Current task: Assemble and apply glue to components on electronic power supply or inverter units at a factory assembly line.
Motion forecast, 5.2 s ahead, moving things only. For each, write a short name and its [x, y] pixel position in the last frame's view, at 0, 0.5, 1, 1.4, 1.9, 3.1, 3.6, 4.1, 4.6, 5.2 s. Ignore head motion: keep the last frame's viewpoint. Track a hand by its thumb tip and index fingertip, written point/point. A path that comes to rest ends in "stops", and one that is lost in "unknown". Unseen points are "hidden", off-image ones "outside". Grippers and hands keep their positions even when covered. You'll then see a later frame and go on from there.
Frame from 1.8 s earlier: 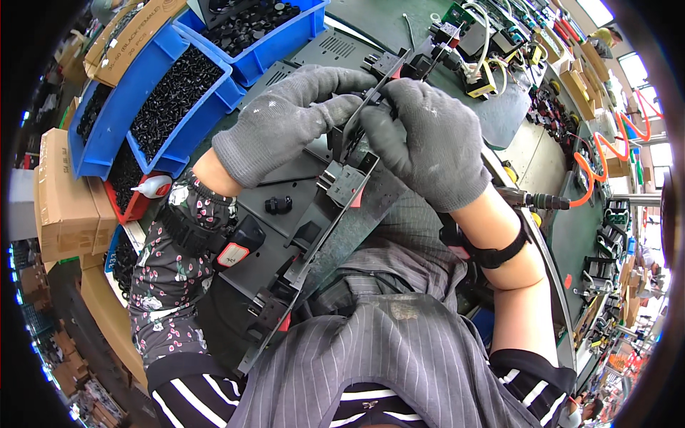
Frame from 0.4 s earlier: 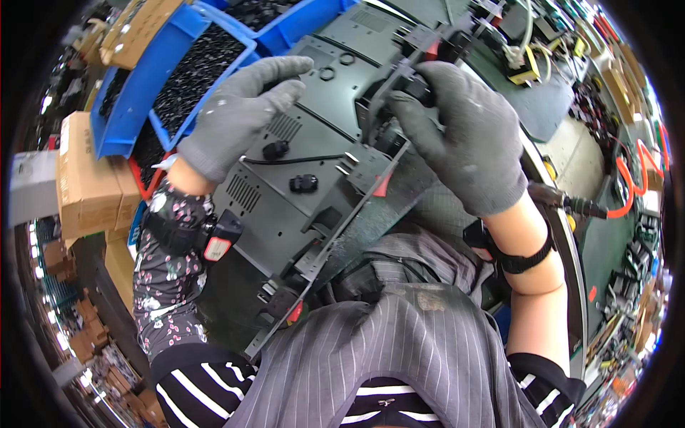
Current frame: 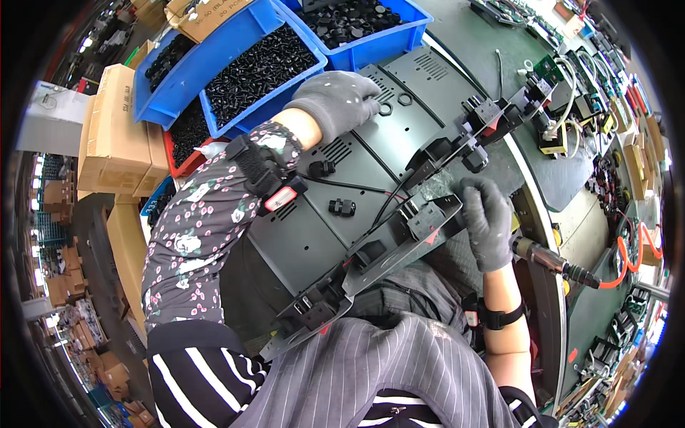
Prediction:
black cable gland: [321, 168] [325, 153] [511, 129] [489, 196] hidden [386, 224] [396, 217] hidden hidden [393, 229]
black plastic lock nut: [384, 109] [384, 109] [388, 108] [390, 107] hidden hidden hidden [365, 218] [372, 209] [374, 210]
left hand: [377, 107]/[372, 92] [334, 164]/[332, 142] [507, 140]/[497, 126] [386, 113]/[390, 105] [302, 181]/[303, 172] [304, 209]/[319, 201] [358, 222]/[367, 206] [362, 240]/[367, 216] [371, 223]/[367, 211] [364, 219]/[386, 189]
right hand: [470, 192]/[470, 185] [485, 183]/[486, 170] [479, 143]/[520, 102] [490, 212]/[499, 177] [463, 245]/[453, 212] [385, 242]/[408, 206] [381, 225]/[400, 199] [383, 223]/[397, 220] [388, 231]/[394, 223] [377, 231]/[400, 212]

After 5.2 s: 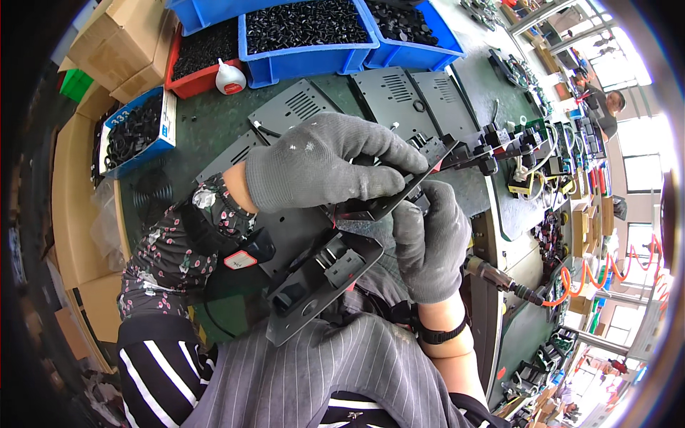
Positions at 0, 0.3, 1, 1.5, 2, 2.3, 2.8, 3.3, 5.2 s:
black cable gland: [421, 201] [419, 200] [416, 203] [419, 200] [411, 200] [408, 202] [407, 201] [402, 194] [384, 225]
black plastic lock nut: [408, 180] [403, 185] [402, 183] [400, 180] [397, 177] [394, 189] [384, 181] [387, 175] hidden
left hand: [394, 186]/[413, 167] [392, 192]/[410, 172] [391, 195]/[414, 171] [414, 145]/[402, 185] [397, 164]/[388, 176] [378, 182]/[391, 170] [388, 182]/[396, 158] [395, 181]/[396, 160] [404, 104]/[403, 97]
right hand: [403, 200]/[411, 193] [393, 200]/[409, 193] [390, 208]/[408, 193] [395, 207]/[408, 194] [380, 218]/[422, 187] [408, 204]/[402, 207] [425, 185]/[386, 214] [381, 202]/[406, 199] [381, 217]/[388, 222]

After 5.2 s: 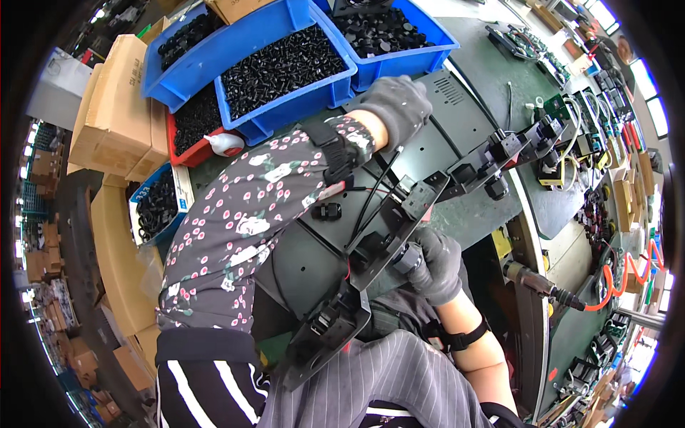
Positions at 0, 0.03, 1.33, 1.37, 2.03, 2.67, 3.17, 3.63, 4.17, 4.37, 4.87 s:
black cable gland: [407, 258] [407, 257] hidden hidden [420, 245] stops
black cable gland: [326, 212] [326, 212] [345, 292] [348, 315] [375, 332] [356, 318] [369, 319] [365, 320] stops
black plastic lock nut: [428, 122] [428, 122] [428, 122] [428, 122] [428, 122] [428, 122] [294, 206] [327, 208] [377, 276] [369, 285] [357, 284]
left hand: [414, 118]/[413, 111] [414, 117]/[411, 110] [318, 320]/[334, 269] [314, 354]/[337, 290] [295, 297]/[294, 292] [300, 296]/[299, 289] [276, 212]/[274, 211] [280, 245]/[281, 239] [329, 329]/[330, 312] [326, 335]/[327, 318] [325, 338]/[322, 314]
right hand: [404, 248]/[414, 250] [405, 248]/[415, 250] [368, 324]/[354, 295] [361, 334]/[341, 313] [364, 348]/[381, 317] [329, 332]/[353, 309] [350, 325]/[365, 304] [350, 322]/[356, 303] [336, 329]/[356, 307] [328, 332]/[358, 301] [331, 331]/[354, 304]

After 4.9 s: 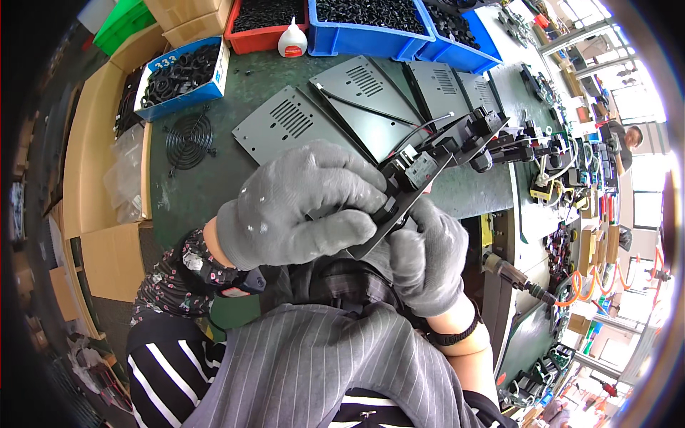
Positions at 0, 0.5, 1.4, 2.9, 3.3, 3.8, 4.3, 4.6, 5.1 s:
black cable gland: [408, 226] [399, 226] [405, 227] [399, 223] [406, 225] [403, 224] [401, 227] [407, 231] [394, 222]
black plastic lock nut: [387, 204] [385, 207] [385, 205] [382, 209] [384, 210] [385, 209] [375, 208] [370, 207] [363, 197]
left hand: [374, 235]/[373, 208] [373, 229]/[385, 191] [386, 204]/[390, 196] [383, 222]/[388, 195] [358, 255]/[372, 236] [383, 188]/[381, 212] [368, 210]/[375, 213] [369, 211]/[367, 184] [371, 211]/[380, 179]
right hand: [376, 232]/[395, 213] [375, 240]/[393, 229] [376, 240]/[400, 206] [392, 227]/[387, 242] [375, 240]/[405, 230] [371, 241]/[404, 232] [378, 240]/[397, 236] [375, 242]/[413, 206] [367, 225]/[401, 205]

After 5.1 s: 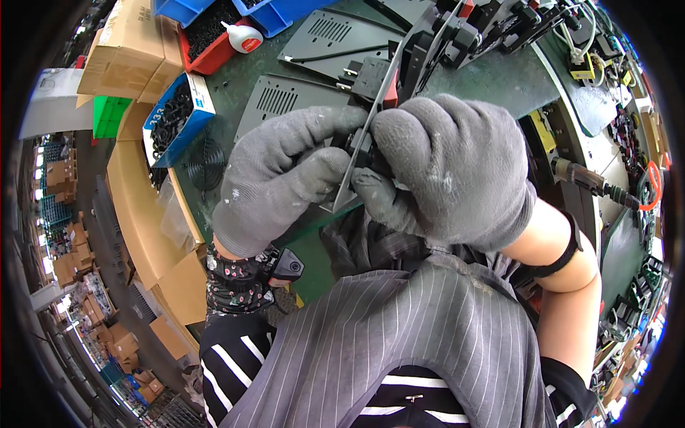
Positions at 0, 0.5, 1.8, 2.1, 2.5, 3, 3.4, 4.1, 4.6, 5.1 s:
black plastic lock nut: [354, 142] [353, 141] [378, 157] [378, 157] hidden hidden hidden hidden hidden hidden
white glue bottle with red label: [244, 37] [244, 37] [256, 45] [202, 76] [255, 185] [290, 199] [267, 172] [373, 31] outside outside
left hand: [346, 155]/[360, 116] [357, 161]/[360, 124] [264, 45]/[252, 56] [212, 80]/[217, 68] [239, 206]/[242, 164] [272, 218]/[275, 190] [250, 191]/[255, 153] [351, 41]/[355, 21] outside outside
right hand: [369, 171]/[395, 134] [347, 179]/[375, 146] [473, 97]/[469, 108] [515, 75]/[495, 82] [528, 69]/[510, 67] [530, 67]/[511, 72] [527, 68]/[509, 74] [516, 79]/[504, 83] [503, 82]/[497, 86] [504, 86]/[498, 92]

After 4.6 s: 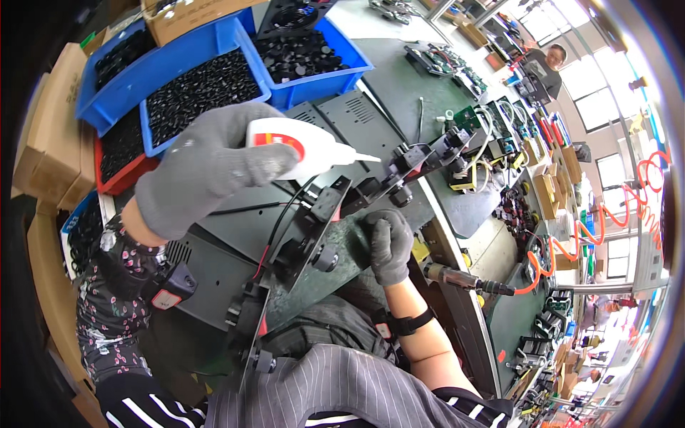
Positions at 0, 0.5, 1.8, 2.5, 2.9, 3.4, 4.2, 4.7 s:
white glue bottle with red label: [300, 149] [346, 146] hidden [183, 114] [150, 174] [161, 179] [156, 197] [149, 194]
left hand: [291, 157]/[292, 147] [348, 160]/[338, 149] [390, 71]/[385, 93] [182, 128]/[206, 107] [155, 186]/[162, 167] [160, 182]/[167, 172] [144, 183]/[150, 172] [137, 180]/[143, 171]
right hand: [377, 221]/[373, 221] [377, 226]/[374, 225] [390, 226]/[379, 225] [394, 219]/[393, 201] [391, 221]/[384, 211] [389, 224]/[390, 213] [325, 279]/[337, 249] [343, 308]/[347, 290]

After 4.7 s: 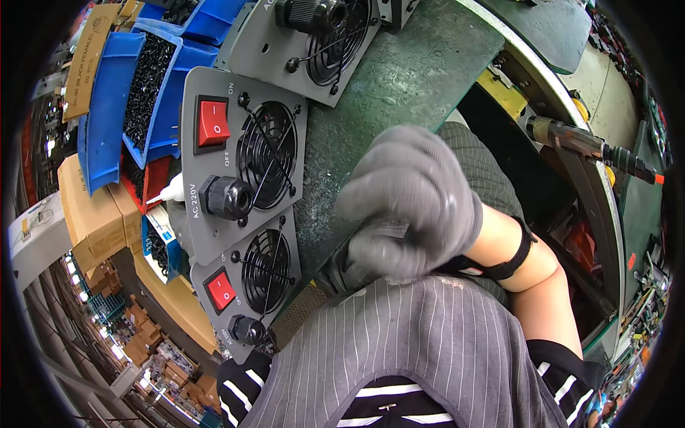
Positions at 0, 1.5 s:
white glue bottle with red label: [174, 189] outside
left hand: [155, 190]/[159, 178] outside
right hand: [354, 242]/[355, 210] [445, 65]/[445, 61]

